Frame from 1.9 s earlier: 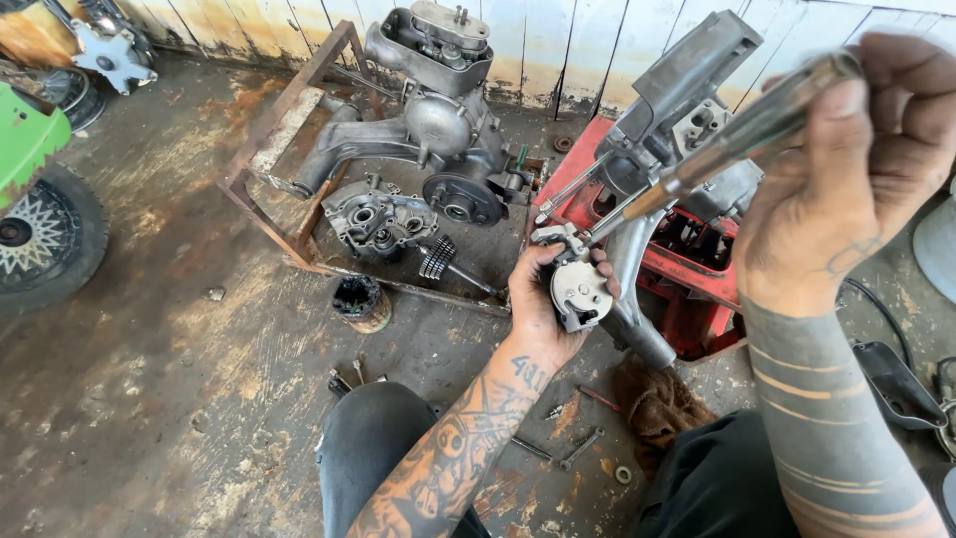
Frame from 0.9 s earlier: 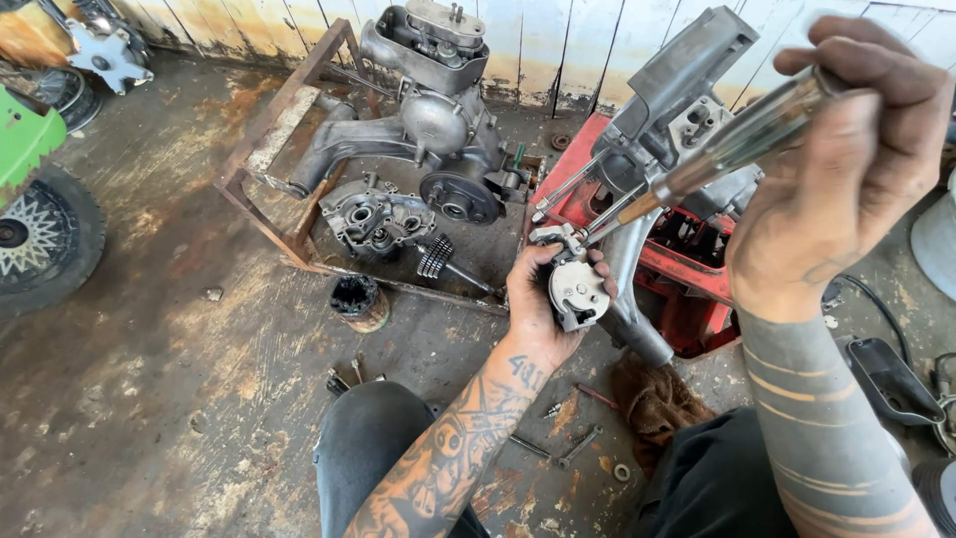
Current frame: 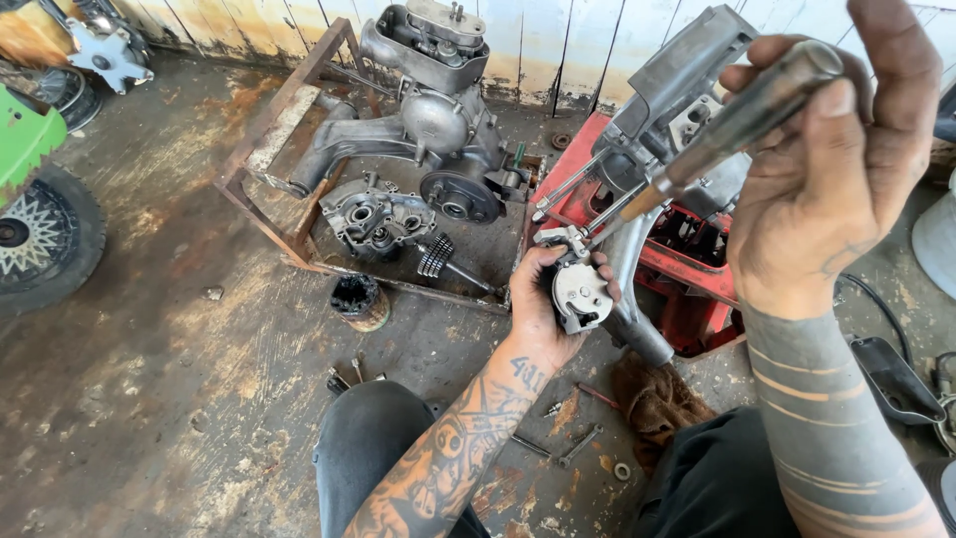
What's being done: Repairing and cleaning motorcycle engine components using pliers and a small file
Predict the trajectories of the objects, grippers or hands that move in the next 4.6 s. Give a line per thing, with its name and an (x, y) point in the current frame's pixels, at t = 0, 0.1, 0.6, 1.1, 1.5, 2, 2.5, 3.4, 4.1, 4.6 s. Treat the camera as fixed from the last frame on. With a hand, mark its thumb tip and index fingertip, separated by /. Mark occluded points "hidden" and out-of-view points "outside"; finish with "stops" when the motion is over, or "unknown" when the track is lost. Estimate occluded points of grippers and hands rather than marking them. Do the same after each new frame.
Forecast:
metal screwdriver: (717, 142) (718, 142) (717, 146) (718, 151) (799, 235) (726, 231) (658, 228) (655, 315) (605, 437) (623, 428)
aluminium gear selector housing: (571, 278) (571, 278) (573, 279) (574, 281) (568, 276) (554, 269) (552, 268) (505, 286) (417, 338) (392, 342)
round metal pulley with shaft: (581, 293) (581, 293) (583, 294) (584, 296) (588, 292) (573, 289) (569, 286) (518, 304) (430, 354) (405, 356)
small metal screw: hidden hidden hidden hidden hidden (578, 246) (600, 232) (614, 321) hidden hidden
left hand: (555, 249)/(589, 247) (556, 249)/(590, 247) (558, 249)/(590, 248) (559, 251)/(592, 249) (569, 250)/(593, 252) (564, 242)/(565, 238) (557, 244)/(560, 239) (482, 256)/(518, 253) (414, 322)/(433, 312) (388, 325)/(401, 316)
right hand: (808, 94)/(837, 39) (848, 89)/(839, 28) (782, 95)/(829, 40) (774, 100)/(832, 48) (788, 117)/(779, 124) (582, 248)/(589, 260) (610, 240)/(622, 232) (636, 325)/(634, 319) (595, 451)/(594, 430) (559, 425)/(558, 422)

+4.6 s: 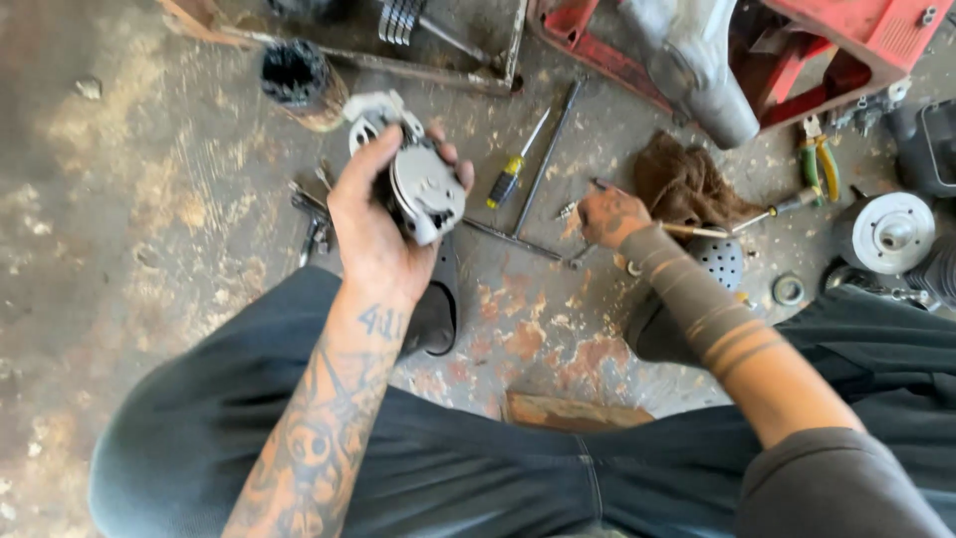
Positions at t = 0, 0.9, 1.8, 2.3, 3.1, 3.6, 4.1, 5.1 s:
metal screwdriver: (672, 229) (644, 212) (668, 243) stops
aluminium gear selector housing: (400, 164) (395, 172) (685, 104) (723, 123) (755, 171) (759, 209) (767, 202) (740, 176)
round metal pulley with shaft: (427, 187) (416, 198) (708, 139) (746, 153) (767, 209) (765, 252) (782, 244) hidden
small metal lever: hidden (410, 146) (744, 50) (795, 100) (836, 149) (849, 196) (864, 172) (786, 156)
left hand: (390, 137)/(404, 116) (372, 146)/(402, 125) (696, 25)/(733, 28) (725, 68)/(730, 32) (802, 86)/(814, 44) (780, 139)/(815, 106) (777, 133)/(831, 73) (799, 130)/(769, 85)
right hand: (592, 229)/(590, 225) (588, 228)/(587, 205) (728, 105)/(721, 87) (837, 133)/(848, 111) (864, 178)/(874, 164) (894, 225)/(900, 216) (880, 205)/(861, 191) (757, 165)/(783, 147)

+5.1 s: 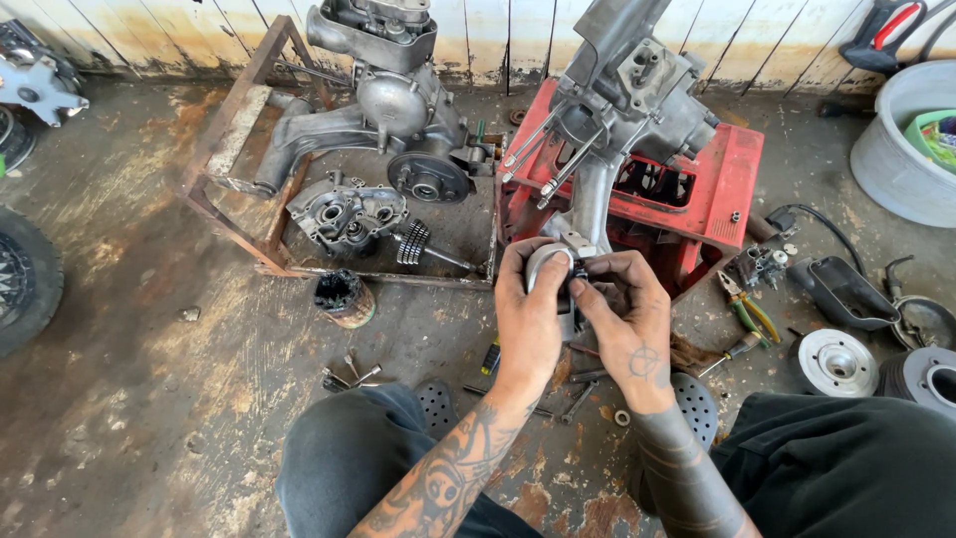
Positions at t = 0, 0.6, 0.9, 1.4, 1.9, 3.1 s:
aluminium gear selector housing: (556, 284) (534, 289) (485, 286) (414, 289) (491, 252) (579, 278)
round metal pulley with shaft: hidden (549, 295) (496, 304) (424, 306) (523, 266) (611, 305)
small metal lever: (580, 273) (597, 262) hidden hidden hidden hidden
left hand: (564, 257)/(557, 243) (511, 254)/(520, 257) (454, 251)/(485, 258) (386, 266)/(413, 258) (440, 227)/(485, 220) (563, 297)/(574, 220)
right hand: (571, 281)/(585, 272) (620, 257)/(615, 256) (528, 340)/(530, 337) (562, 366)/(568, 370) (543, 320)/(549, 311) (595, 345)/(614, 294)

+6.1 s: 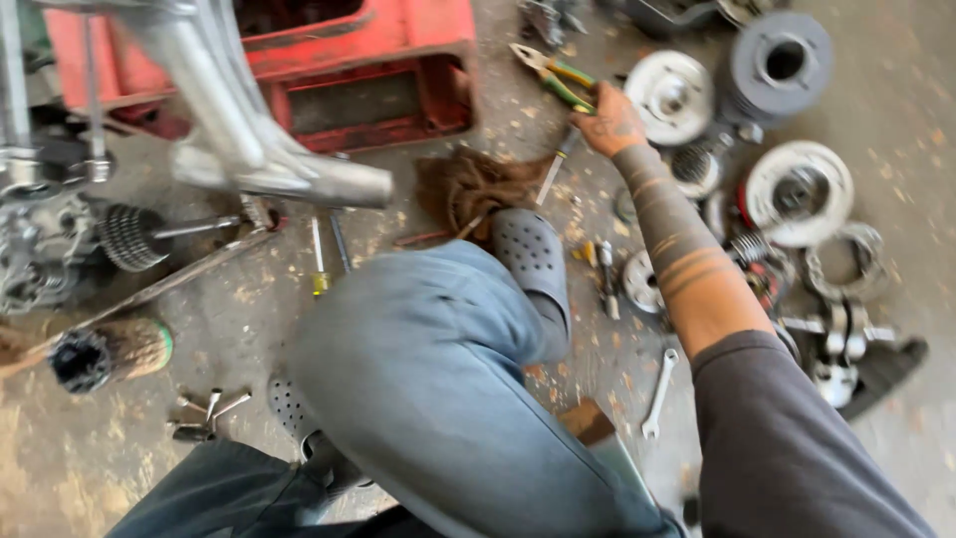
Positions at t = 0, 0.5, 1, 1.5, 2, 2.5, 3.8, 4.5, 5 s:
round metal pulley with shaft: hidden hidden hidden outside outside (16, 414) outside hidden hidden
green and yellow pliers: (557, 76) (553, 62) outside (338, 432) (263, 484) (80, 472) (254, 432) (270, 426) (279, 441)
right hand: (574, 119)/(590, 99) (568, 85)/(583, 62) outside (486, 463)/(373, 444) (377, 505)/(303, 488) (266, 506)/(135, 495) (346, 475)/(272, 412) (330, 483)/(257, 425) (351, 509)/(274, 455)

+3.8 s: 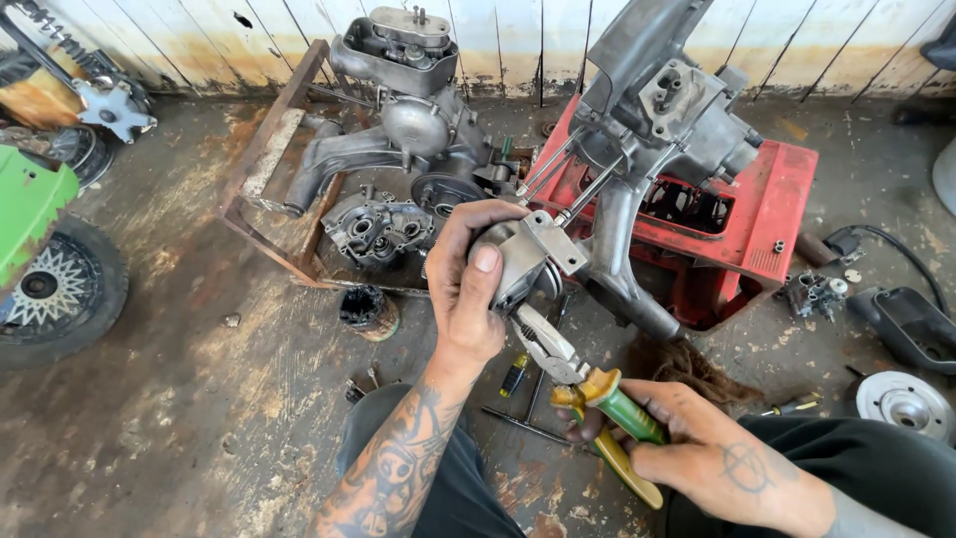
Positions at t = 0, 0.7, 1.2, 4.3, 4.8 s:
aluminium gear selector housing: (523, 257) (551, 280) (489, 234) hidden (592, 310)
round metal pulley with shaft: (548, 279) hidden hidden hidden (620, 331)
green and yellow pliers: (590, 395) (599, 398) (596, 410) (595, 499) (595, 499)
left hand: (494, 260)/(522, 216) (535, 285)/(552, 240) (458, 241)/(476, 194) unknown
right hand: (647, 464)/(607, 391) (636, 460)/(596, 391) (639, 489)/(614, 414) (586, 392)/(583, 375) (625, 380)/(659, 284)

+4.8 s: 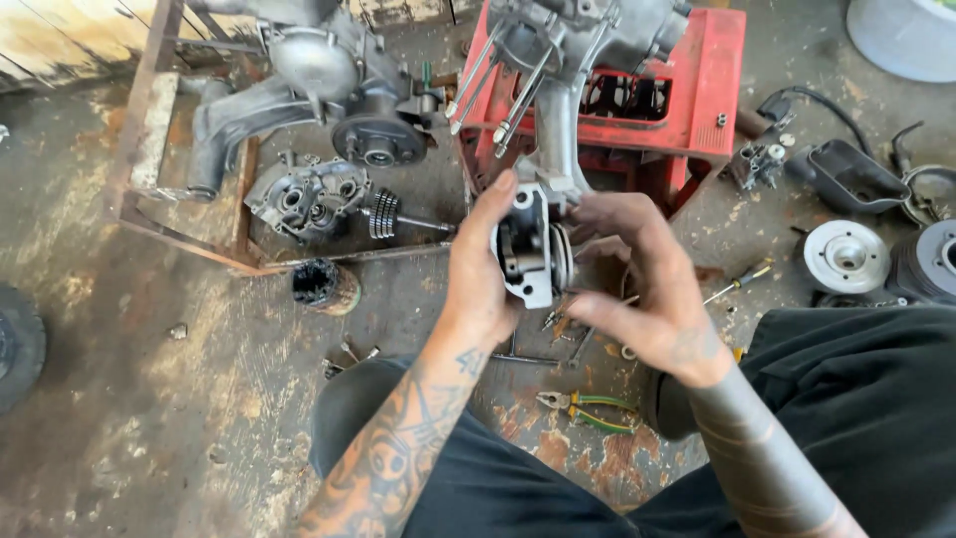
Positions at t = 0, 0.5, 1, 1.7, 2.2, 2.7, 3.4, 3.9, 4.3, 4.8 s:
aluminium gear selector housing: (529, 242) (531, 248) (537, 242) (545, 255) (546, 254) (516, 236) (416, 232) (383, 292) (434, 272) (462, 253)
round metal pulley with shaft: (562, 257) (567, 272) (571, 259) (582, 271) (603, 262) (638, 242) (582, 289) (568, 301) hidden hidden
left hand: (498, 186)/(535, 184) (501, 200)/(542, 201) (507, 209)/(541, 184) (529, 249)/(554, 204) (519, 234)/(546, 194) (483, 209)/(519, 167) (376, 200)/(423, 177) (346, 256)/(395, 251) (387, 234)/(436, 230) (420, 216)/(436, 205)
right hand: (575, 306)/(590, 198) (556, 308)/(559, 240) (570, 299)/(570, 228) (580, 314)/(586, 217) (600, 305)/(605, 212) (637, 282)/(641, 191) (561, 295)/(569, 289) (564, 311)/(569, 291) (517, 273)/(517, 265) (495, 293)/(489, 267)

